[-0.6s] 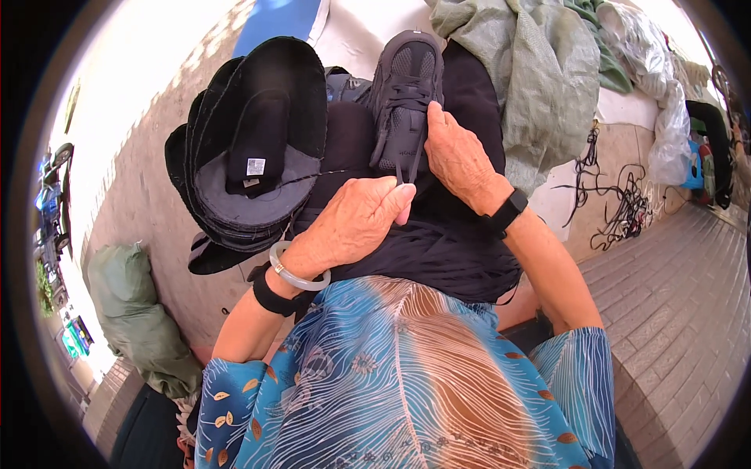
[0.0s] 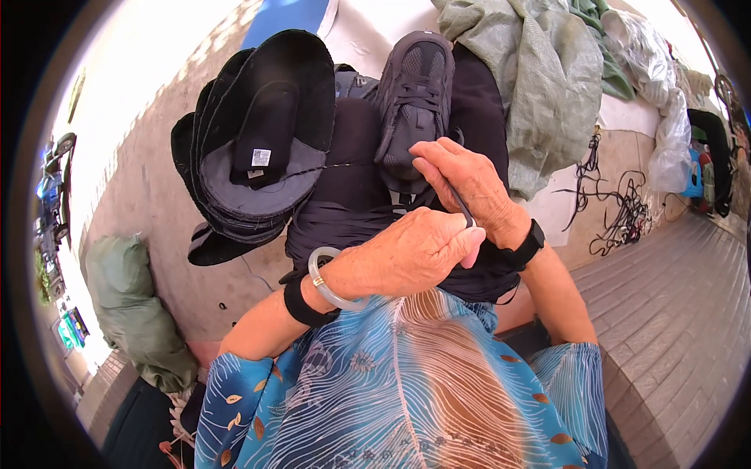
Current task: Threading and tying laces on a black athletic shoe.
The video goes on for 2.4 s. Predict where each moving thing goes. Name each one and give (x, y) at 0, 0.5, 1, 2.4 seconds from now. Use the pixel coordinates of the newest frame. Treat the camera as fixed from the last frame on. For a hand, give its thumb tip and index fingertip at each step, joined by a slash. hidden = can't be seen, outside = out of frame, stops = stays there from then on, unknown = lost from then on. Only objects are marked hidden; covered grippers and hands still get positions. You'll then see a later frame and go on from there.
black shoelace: (462, 209) (400, 178) (438, 191) (423, 122)
left hand: (484, 236)/(459, 262) (430, 117)/(436, 148) (448, 208)/(439, 242) (204, 110)/(222, 139)
right hand: (426, 168)/(424, 151) (363, 247)/(365, 235) (467, 195)/(461, 177) (596, 136)/(560, 132)

